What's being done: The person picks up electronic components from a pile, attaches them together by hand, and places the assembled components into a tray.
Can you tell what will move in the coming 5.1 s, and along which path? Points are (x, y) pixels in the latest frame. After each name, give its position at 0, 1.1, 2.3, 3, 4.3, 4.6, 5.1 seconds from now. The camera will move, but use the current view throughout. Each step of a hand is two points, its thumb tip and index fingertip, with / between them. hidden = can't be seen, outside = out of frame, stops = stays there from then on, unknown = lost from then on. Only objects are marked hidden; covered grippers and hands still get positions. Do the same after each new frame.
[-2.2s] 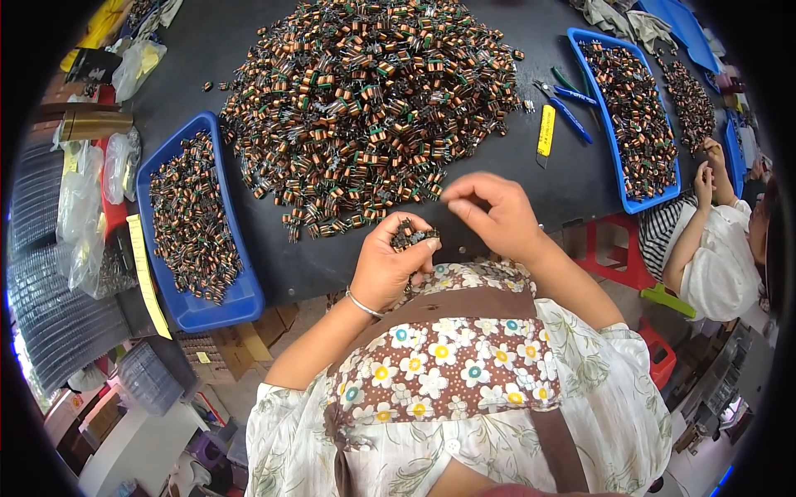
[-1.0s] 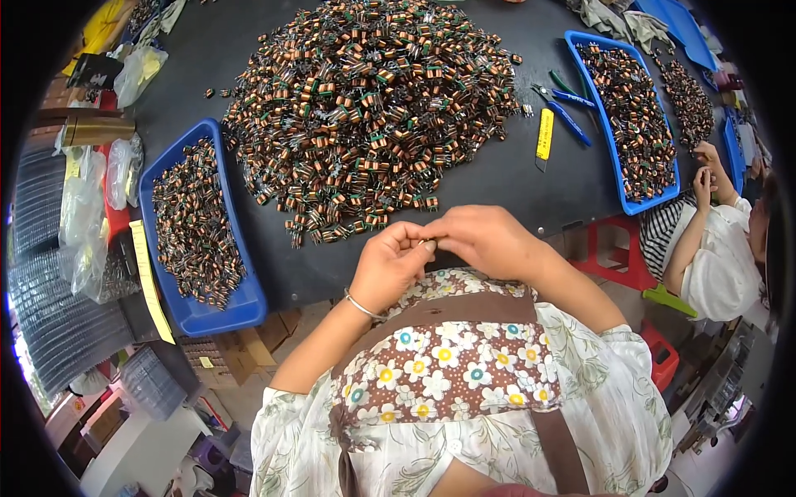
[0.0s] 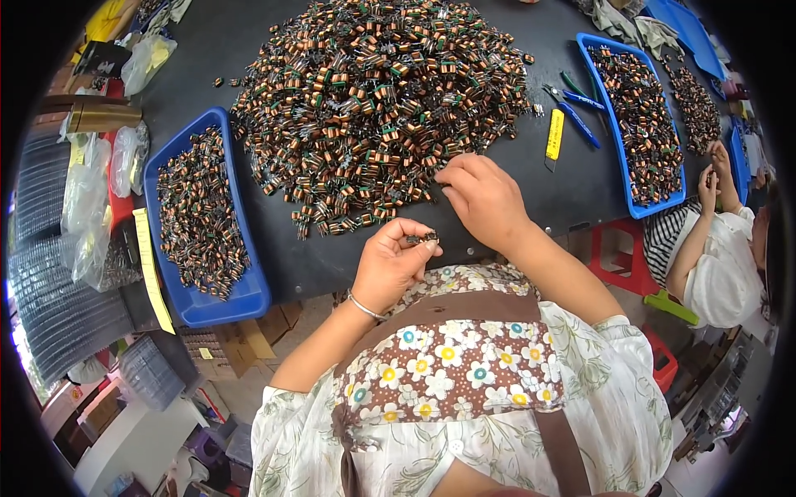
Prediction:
bunch of copper coil components: (420, 240) (414, 238) (440, 231) (432, 229) stops
left hand: (430, 243)/(427, 234) (429, 239)/(425, 227) (455, 234)/(449, 223) (445, 232)/(442, 220) (457, 229)/(448, 216) (455, 227)/(445, 219) (447, 231)/(440, 222)
right hand: (453, 188)/(447, 176) (445, 234)/(437, 229) (512, 148)/(511, 135) (485, 202)/(480, 195) (464, 220)/(458, 205) (462, 216)/(457, 205) (465, 223)/(455, 207)

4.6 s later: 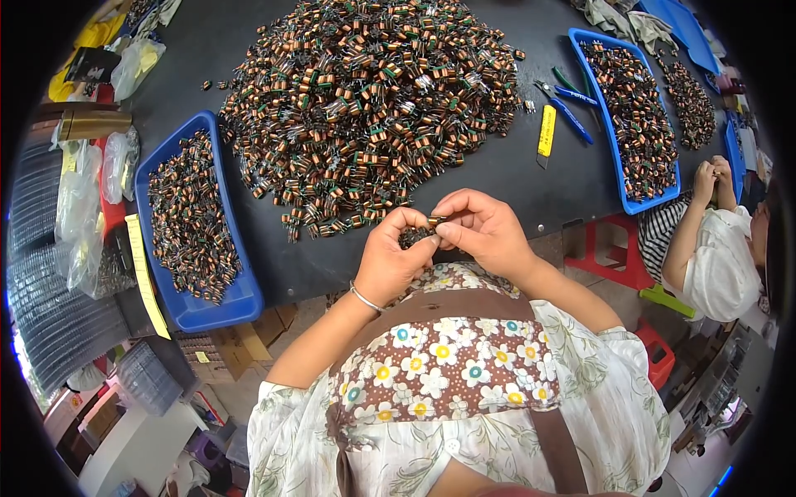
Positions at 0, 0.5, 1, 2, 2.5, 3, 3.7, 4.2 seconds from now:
bunch of copper coil components: (415, 235) (412, 237) (430, 267) (453, 274) (454, 264) (448, 240) (442, 239) (436, 239)
left hand: (437, 236)/(426, 228) (428, 240)/(422, 232) (428, 241)/(440, 245) (471, 246)/(488, 244) (474, 231)/(480, 226) (464, 233)/(465, 230) (456, 240)/(453, 232) (449, 240)/(444, 231)
right hand: (443, 225)/(439, 214) (448, 232)/(436, 216) (457, 259)/(450, 242) (528, 191)/(523, 184) (504, 208)/(505, 196) (493, 183)/(499, 165) (473, 237)/(466, 225) (470, 243)/(468, 228)

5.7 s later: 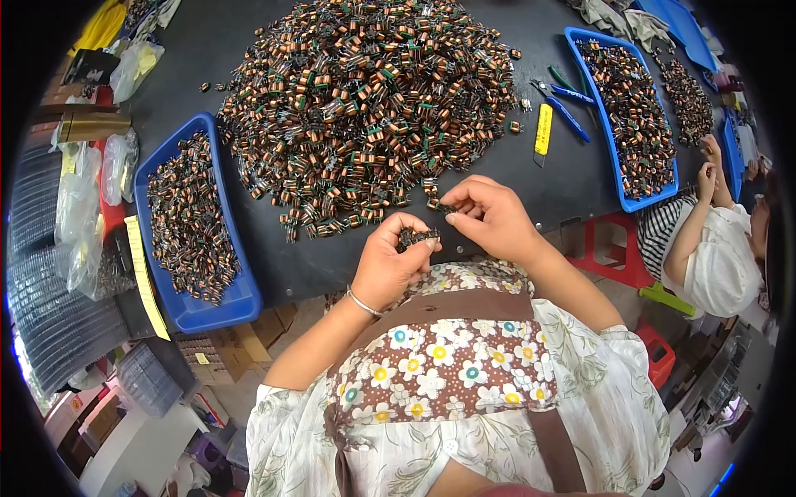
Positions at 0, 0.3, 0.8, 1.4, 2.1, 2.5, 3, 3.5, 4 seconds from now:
bunch of copper coil components: (415, 237) (419, 271) hidden (689, 28) hidden hidden hidden (569, 121) (422, 271)
left hand: (430, 241)/(421, 230) (430, 235)/(435, 248) unknown
right hand: (454, 215)/(450, 203) (458, 216)/(453, 200) (754, 161)/(751, 146) unknown

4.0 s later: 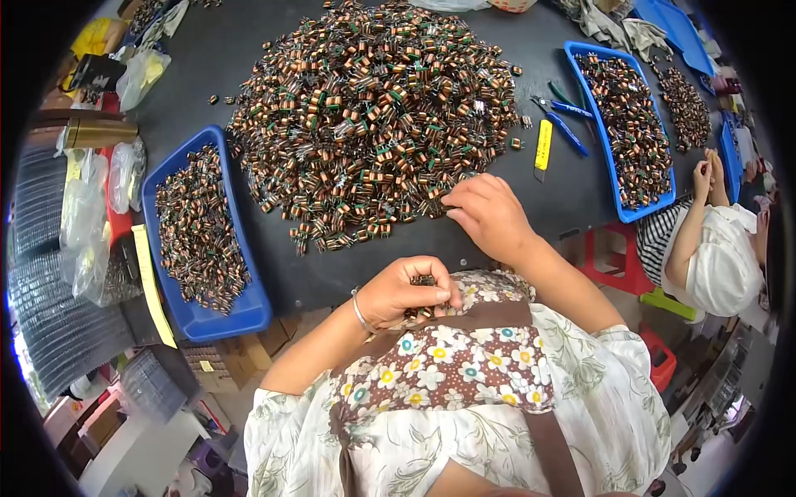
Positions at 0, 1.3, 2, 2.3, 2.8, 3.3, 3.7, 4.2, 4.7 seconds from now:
bunch of copper coil components: (422, 296) (398, 258) (207, 265) hidden hidden hidden hidden hidden hidden
bunch of copper coil components: hidden hidden hidden hidden hidden (458, 235) (422, 251) (437, 258) (432, 257)
left hand: (445, 290)/(445, 292) (417, 260)/(414, 253) (188, 243)/(188, 233) (207, 227)/(209, 211) (428, 243)/(436, 257) (461, 238)/(459, 229) (431, 254)/(431, 246) (451, 260)/(448, 250) (445, 262)/(441, 257)
right hand: (456, 215)/(453, 201) (428, 257)/(419, 247) (447, 230)/(444, 215) (455, 226)/(451, 213) (507, 180)/(511, 176) (477, 237)/(473, 227) (497, 172)/(494, 158) (483, 238)/(482, 232) (490, 197)/(489, 190)

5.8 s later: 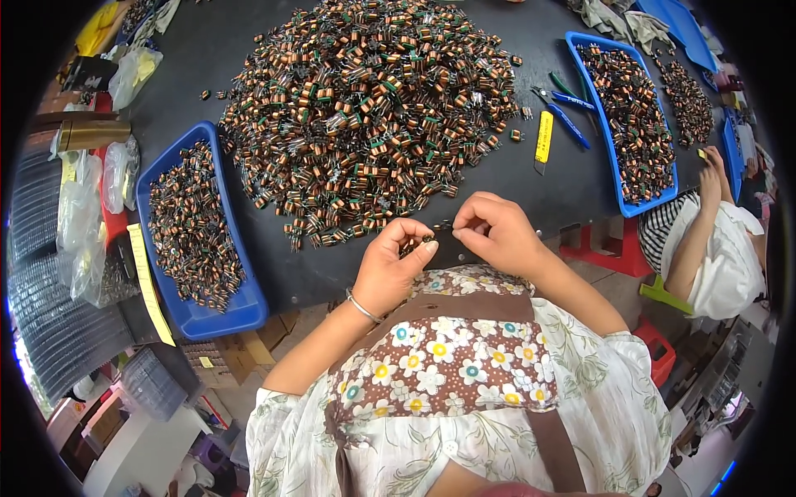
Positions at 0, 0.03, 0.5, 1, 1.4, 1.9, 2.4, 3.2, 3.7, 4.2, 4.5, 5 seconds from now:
bunch of copper coil components: (413, 244) (412, 244) (410, 246) (416, 249) (413, 250) (412, 255) (418, 247) (427, 249) (427, 278) (431, 252) (421, 254) (423, 254)
copper coil component: hidden hidden hidden hidden hidden hidden hidden (474, 206) (474, 206) (473, 215) (458, 232) hidden
left hand: (434, 246)/(429, 234) (433, 246)/(428, 235) (428, 249)/(422, 238) (431, 254)/(426, 244) (430, 256)/(423, 247) (434, 261)/(424, 254) (437, 251)/(427, 244) (440, 249)/(438, 240) (438, 249)/(441, 254) (448, 251)/(443, 249) (441, 254)/(433, 248) (441, 256)/(433, 246)
right hand: (461, 231)/(464, 226) (459, 232)/(462, 228) (448, 238)/(442, 225) (447, 218)/(448, 207) (453, 221)/(460, 209) (461, 207)/(458, 196) (450, 241)/(454, 231) (491, 216)/(478, 194) (498, 212)/(502, 201) (483, 222)/(484, 216) (469, 234)/(470, 228) (467, 207)/(463, 198)

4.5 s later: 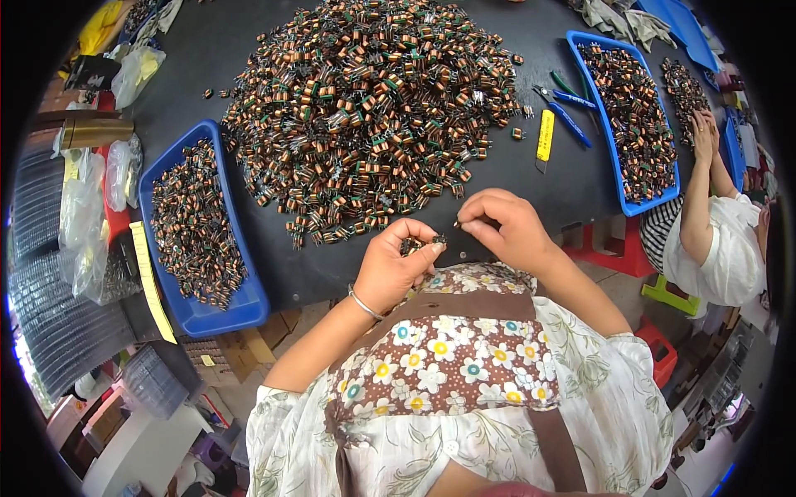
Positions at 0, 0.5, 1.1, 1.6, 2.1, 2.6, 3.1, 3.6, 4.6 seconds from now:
bunch of copper coil components: (420, 245) (422, 245) (424, 240) (398, 241) (293, 295) (413, 241) (392, 250) (395, 280) (401, 240)
left hand: (440, 245)/(433, 239) (440, 247)/(433, 237) (443, 245)/(435, 235) (419, 243)/(410, 233) (310, 300)/(304, 289) (434, 243)/(427, 234) (408, 254)/(403, 246) (406, 254)/(407, 252) (418, 240)/(414, 233)
right hand: (469, 225)/(470, 219) (467, 199)/(463, 189) (477, 175)/(477, 168) (437, 235)/(436, 223) (333, 259)/(322, 250) (447, 240)/(444, 234) (429, 202)/(431, 194) (447, 209)/(448, 193) (462, 200)/(455, 194)

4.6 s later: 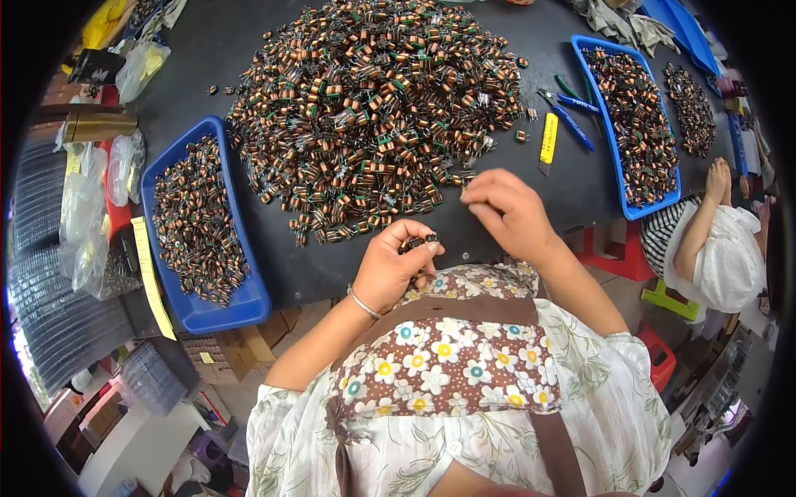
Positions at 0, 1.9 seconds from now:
bunch of copper coil components: (417, 244) (412, 277)
left hand: (434, 244)/(430, 237) (425, 246)/(428, 255)
right hand: (477, 205)/(471, 199) (461, 225)/(461, 213)

